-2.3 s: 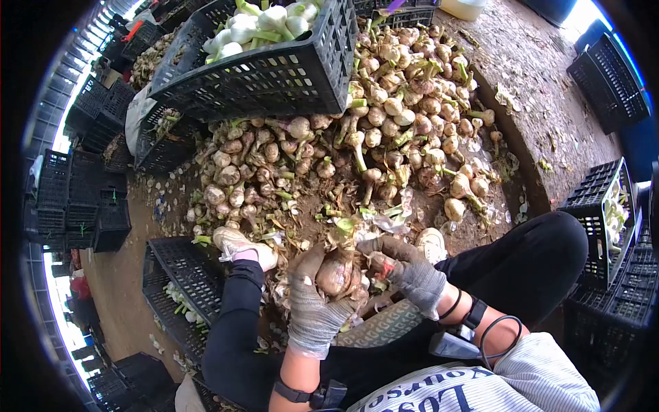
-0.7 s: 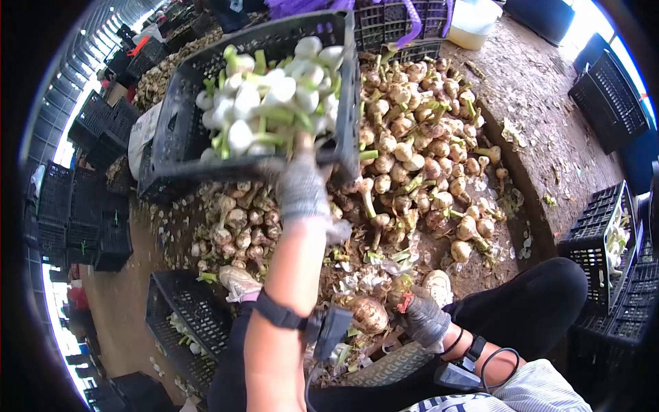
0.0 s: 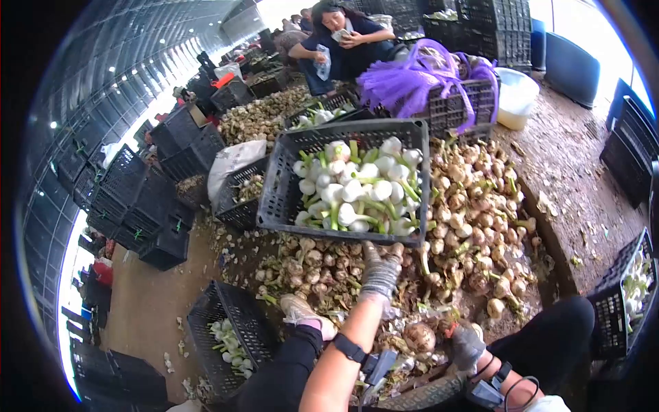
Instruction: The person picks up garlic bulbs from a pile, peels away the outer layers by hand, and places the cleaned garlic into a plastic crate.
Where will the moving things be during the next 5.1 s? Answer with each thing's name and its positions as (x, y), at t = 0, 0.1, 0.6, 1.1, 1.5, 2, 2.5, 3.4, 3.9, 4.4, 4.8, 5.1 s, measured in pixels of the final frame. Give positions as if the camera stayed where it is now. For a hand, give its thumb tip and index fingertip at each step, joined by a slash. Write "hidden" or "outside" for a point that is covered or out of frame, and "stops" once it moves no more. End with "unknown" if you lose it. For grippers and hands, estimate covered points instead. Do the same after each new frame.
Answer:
large garlic bulb: (419, 336) (419, 336) (395, 355) (395, 364) (404, 364) (400, 353) (368, 346) (399, 363) (339, 189) (351, 194) stops
long-stemmed garlic bulb: (424, 248) (424, 248) (424, 248) (424, 248) (424, 248) (424, 248) (424, 248) (424, 248) (424, 248) (426, 262) (411, 288) (406, 329)
small red-handled knife: (450, 330) (453, 330) (442, 354) (432, 361) (436, 360) (476, 323) (477, 321) (479, 317) (441, 329) (445, 315) (441, 324) (450, 330)
left hand: (400, 245)/(374, 236) (406, 262)/(390, 248) (419, 380)/(394, 337) (394, 372)/(387, 342) (413, 367)/(404, 346) (390, 370)/(387, 364) (356, 355)/(364, 336) (390, 360)/(398, 350) (388, 262)/(390, 256) (428, 258)/(409, 252) (426, 299)/(415, 284) (420, 344)/(397, 316)
right hand: (450, 328)/(448, 330) (448, 340)/(448, 336) (438, 353)/(429, 341) (425, 361)/(421, 353) (436, 355)/(423, 351) (477, 320)/(477, 330) (424, 365)/(422, 331) (469, 304)/(462, 301) (436, 324)/(434, 317) (446, 306)/(443, 315) (438, 314)/(432, 307) (447, 318)/(434, 315)

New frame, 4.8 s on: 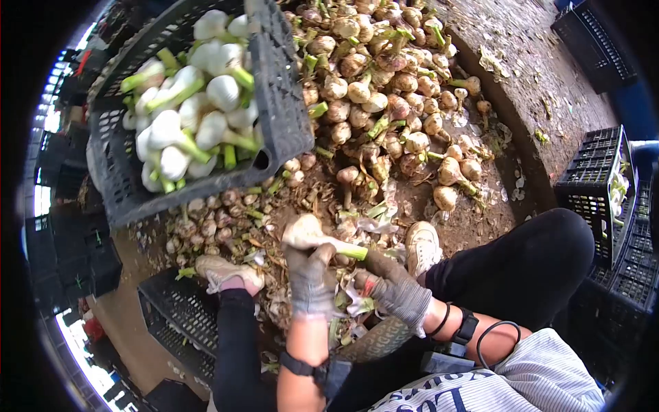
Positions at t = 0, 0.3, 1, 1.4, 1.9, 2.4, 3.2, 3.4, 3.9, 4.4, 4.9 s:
long-stemmed garlic bulb: (304, 233) (300, 352) (329, 372) (328, 352) (322, 350) (277, 396) hidden hidden hidden hidden hidden
short-stemmed garlic bulb: hidden hidden hidden hidden hidden hidden (155, 257) (169, 237) (176, 280) (240, 379) (257, 370)
small red-handled knife: (368, 286) (379, 319) (368, 357) (368, 336) (371, 338) (325, 339) (274, 335) (274, 311) (259, 314) (272, 372) (288, 366)
left hand: (333, 245)/(311, 221) (331, 365)/(276, 335) (342, 371)/(311, 342) (297, 357)/(325, 316) (342, 361)/(330, 325) (283, 399)/(259, 392) (162, 323)/(147, 308) (182, 247)/(165, 228) (197, 283)/(180, 259) (279, 384)/(222, 378) (248, 379)/(240, 353)
right hand: (356, 279)/(348, 252) (365, 311)/(345, 293) (352, 361)/(341, 336) (358, 347)/(342, 326) (356, 344)/(340, 330) (354, 335)/(329, 299) (265, 330)/(254, 319) (268, 304)/(256, 293) (246, 315)/(249, 304) (247, 370)/(238, 347) (271, 369)/(260, 343)

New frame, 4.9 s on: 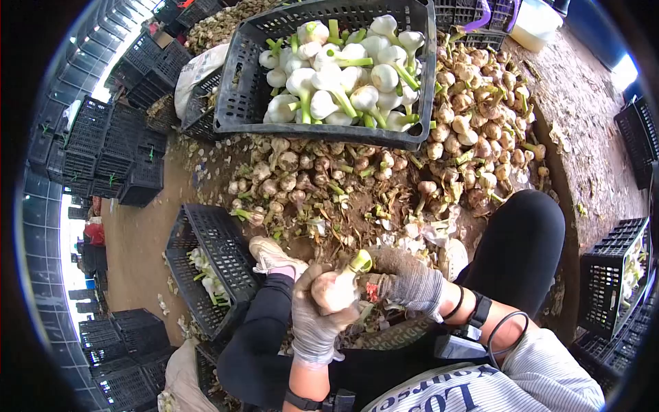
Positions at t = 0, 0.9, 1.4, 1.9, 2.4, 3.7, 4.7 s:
short-stemmed garlic bulb: (333, 290) (322, 281) (296, 263) (263, 97) (276, 78) stops
garlic bulb with thick green stem: (256, 217) (256, 217) (256, 217) (258, 221) (259, 224) (340, 296) (334, 281)
small red-handled knife: (371, 290) (410, 210) (367, 274) (348, 262) (344, 247) (377, 279) (367, 296)
left hand: (329, 290)/(326, 268) (299, 291)/(293, 276) (277, 271)/(275, 255) (183, 176)/(189, 148) (250, 218)/(243, 222) (318, 305)/(335, 263) (347, 292)/(325, 261)
right hand: (359, 285)/(348, 266) (414, 201)/(397, 202) (356, 262)/(354, 221) (334, 252)/(334, 247) (337, 235)/(343, 241) (363, 281)/(358, 271) (350, 281)/(342, 256)

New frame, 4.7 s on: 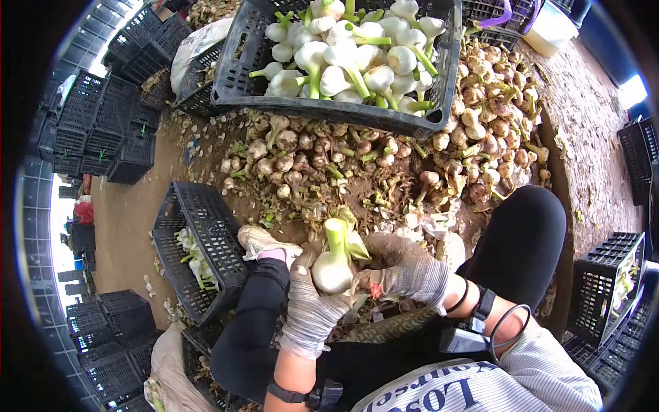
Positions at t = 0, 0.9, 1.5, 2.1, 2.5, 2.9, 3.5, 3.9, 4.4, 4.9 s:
garlic bulb with thick green stem: (334, 271) (334, 269) (343, 271) (339, 279) (345, 287) (356, 300) (347, 287) (341, 288) (339, 282) (341, 274)
small red-handled knife: (375, 290) (407, 220) hidden hidden (379, 271) (372, 300) (378, 268) (373, 288) (383, 262) (390, 269)
left hand: (354, 286)/(328, 250) (324, 289)/(308, 262) (365, 298)/(346, 276) (366, 307)/(342, 289) (344, 308)/(317, 281) (361, 317)/(333, 288) (368, 312)/(337, 261) (357, 302)/(332, 259) (343, 316)/(322, 255) (333, 303)/(317, 249)
right hand: (357, 274)/(348, 246) (399, 210)/(397, 196) (362, 269)/(360, 252) (356, 294)/(345, 271) (369, 254)/(367, 244) (348, 294)/(358, 276) (367, 259)/(353, 250) (357, 281)/(349, 262) (379, 254)/(370, 260) (372, 258)/(360, 242)

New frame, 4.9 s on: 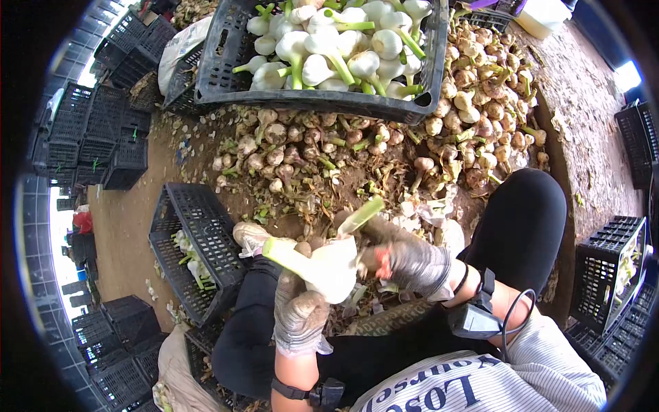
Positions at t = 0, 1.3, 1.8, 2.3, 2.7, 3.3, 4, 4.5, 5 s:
garlic bulb with thick green stem: (332, 270) (281, 291) (298, 312) (295, 307) (269, 268) (301, 252) (260, 59) stops
small garlic bulb: (275, 185) (275, 185) (275, 185) (275, 185) (275, 185) (275, 185) (275, 185) (306, 199) (310, 280)
small red-handled knife: (382, 263) (371, 259) (351, 324) (348, 319) (358, 297) (336, 342) (347, 254) (344, 256) (356, 289)
left hand: (323, 302)/(304, 245) (247, 285)/(261, 261) (272, 286)/(286, 252) (263, 277)/(281, 249) (246, 264)/(263, 247) (267, 247)/(286, 240) (262, 177)/(255, 173) (313, 204)/(298, 192) (333, 294)/(299, 267)
right hand: (362, 252)/(350, 236) (359, 249)/(347, 213) (335, 315)/(322, 304) (331, 310)/(326, 302) (339, 297)/(326, 288) (325, 332)/(314, 313) (335, 244)/(334, 229) (337, 243)/(340, 248) (338, 278)/(328, 258)

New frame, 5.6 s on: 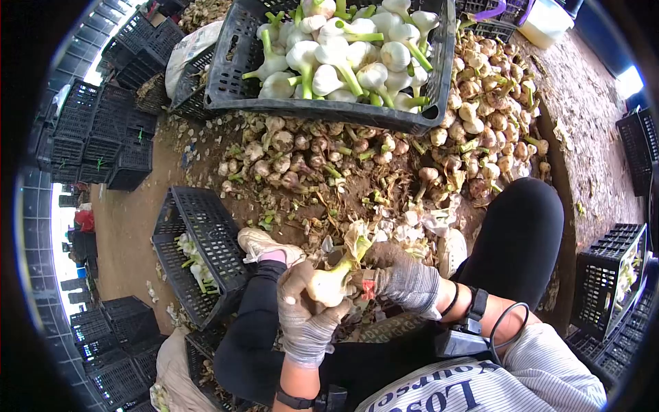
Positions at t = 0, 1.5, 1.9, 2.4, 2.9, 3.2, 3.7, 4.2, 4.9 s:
small garlic bulb: (326, 286) (304, 262) (319, 277) (323, 268) (319, 267) (327, 278) (182, 244) hidden hidden
small brownish garlic bulb: hidden hidden hidden hidden hidden hidden hidden (259, 164) (326, 254)
small red-handled knife: (368, 289) (351, 301) (388, 229) (353, 287) (363, 284) (367, 269) (356, 264) (355, 240) (361, 258)
left hand: (350, 304)/(313, 273) (268, 275)/(289, 256) (282, 287)/(295, 269) (327, 288)/(307, 282) (305, 291)/(296, 273) (307, 299)/(301, 279) (198, 269)/(199, 260) (266, 167)/(255, 161) (342, 266)/(330, 237)
right hand: (353, 283)/(344, 268) (346, 276)/(343, 238) (367, 223)/(369, 221) (348, 276)/(346, 259) (349, 267)/(341, 246) (356, 257)/(349, 245) (343, 254)/(344, 249) (345, 228)/(344, 235) (348, 245)/(347, 225)

